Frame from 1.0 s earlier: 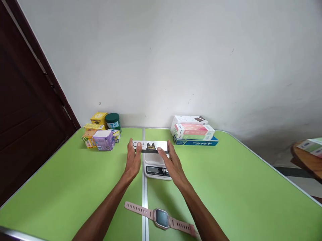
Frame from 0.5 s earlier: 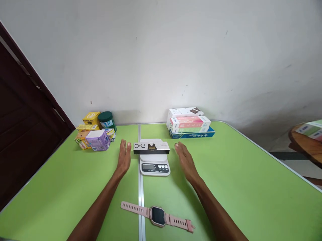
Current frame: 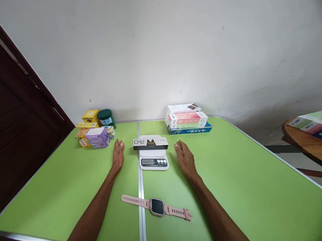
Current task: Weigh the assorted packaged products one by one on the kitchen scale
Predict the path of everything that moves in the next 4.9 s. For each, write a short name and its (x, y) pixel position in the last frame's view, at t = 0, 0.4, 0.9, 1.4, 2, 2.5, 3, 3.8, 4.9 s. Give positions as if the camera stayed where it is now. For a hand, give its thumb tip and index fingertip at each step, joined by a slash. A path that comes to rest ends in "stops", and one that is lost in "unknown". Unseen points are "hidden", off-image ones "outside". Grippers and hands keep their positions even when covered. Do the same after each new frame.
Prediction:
long black and white box: (150, 143) (150, 144) (179, 118) (188, 111) stops
purple and white soft pack: (98, 137) (98, 137) (98, 137) (98, 137) (98, 137) (100, 138) (100, 141) (150, 137) (211, 131)
left hand: (121, 143)/(118, 138) (136, 150)/(131, 140) (171, 125)/(157, 115) (183, 115)/(169, 108) (100, 147)/(86, 142) (91, 145)/(87, 142) (98, 147)/(96, 146) (148, 149)/(145, 141) (141, 147)/(134, 136)
right hand: (175, 144)/(176, 140) (168, 147)/(167, 141) (195, 120)/(196, 115) (201, 110)/(208, 108) (134, 146)/(136, 133) (98, 147)/(109, 136) (100, 150)/(104, 140) (153, 145)/(155, 137) (154, 145)/(165, 131)

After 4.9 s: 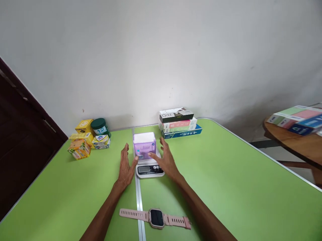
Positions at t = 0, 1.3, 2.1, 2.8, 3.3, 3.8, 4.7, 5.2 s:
orange tissue pack: (80, 149) (80, 149) (81, 150) (88, 165) (124, 151) (145, 144) stops
left hand: (136, 156)/(128, 144) (205, 154)/(187, 134) (89, 154)/(68, 155) (96, 172)/(84, 170) (130, 160)/(117, 155) (150, 153)/(139, 148) (122, 154)/(120, 152) (145, 154)/(131, 135)

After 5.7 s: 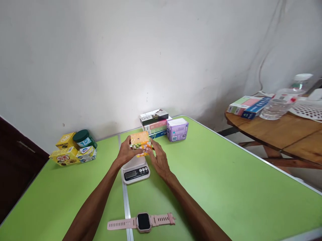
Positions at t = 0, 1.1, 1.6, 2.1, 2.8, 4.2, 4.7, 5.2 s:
orange tissue pack: (141, 143) (162, 137) stops
small white and yellow soap box: (87, 155) (87, 155) (87, 155) (88, 155) (88, 165) (130, 156) (130, 156) (133, 155)
left hand: (145, 151)/(138, 139) (148, 145)/(141, 135) (87, 163)/(69, 164) (87, 164)/(78, 161) (85, 173)/(84, 169) (110, 164)/(111, 164) (126, 167)/(117, 150) (130, 165)/(127, 155)
right hand: (148, 148)/(147, 139) (176, 139)/(184, 132) (112, 159)/(114, 148) unknown

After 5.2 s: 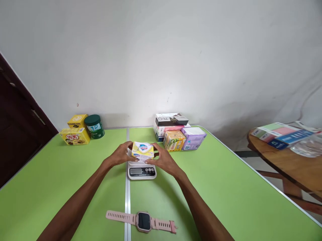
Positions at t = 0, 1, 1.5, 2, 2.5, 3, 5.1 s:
small white and yellow soap box: (142, 151) (201, 152) (205, 151) stops
long yellow snack box: (75, 137) (75, 137) (75, 137) (75, 137) (83, 138) (81, 152) (160, 148)
left hand: (139, 161)/(137, 149) (201, 162)/(192, 148) (170, 163)/(163, 149) (86, 145)/(65, 144) (77, 138)/(68, 139) (76, 154)/(70, 154) (151, 181)/(136, 153)
right hand: (146, 161)/(147, 148) (210, 157)/(209, 149) (201, 170)/(209, 165) (140, 168)/(141, 163) (84, 150)/(93, 138) unknown

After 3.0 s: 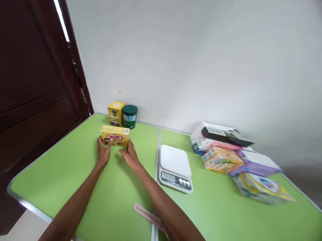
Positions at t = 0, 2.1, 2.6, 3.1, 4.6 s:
long yellow snack box: (115, 137) (199, 162) (222, 180) (232, 176) (232, 176)
left hand: (112, 138)/(106, 135) (198, 199)/(182, 161) (252, 236)/(209, 181) (257, 223)/(212, 170) (134, 131)/(118, 125)

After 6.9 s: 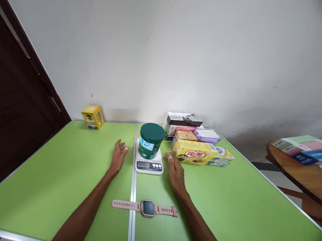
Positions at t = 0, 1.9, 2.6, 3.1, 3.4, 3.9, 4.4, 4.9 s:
yellow cube-shaped box: (93, 117) (93, 117) (93, 117) (95, 120) (92, 130) (98, 155) (133, 140) (154, 139)
left hand: (128, 147)/(122, 139) (165, 168)/(165, 156) (104, 129)/(87, 125) (103, 128)/(92, 126) (103, 139)/(90, 138) (106, 169)/(96, 163) (136, 156)/(127, 149) (151, 152)/(144, 146)
right hand: (169, 157)/(165, 154) (213, 178)/(263, 176) (103, 143)/(107, 135) (103, 138)/(103, 128) (102, 151)/(103, 136) (109, 177)/(110, 157) (138, 161)/(142, 144) (157, 155)/(157, 144)

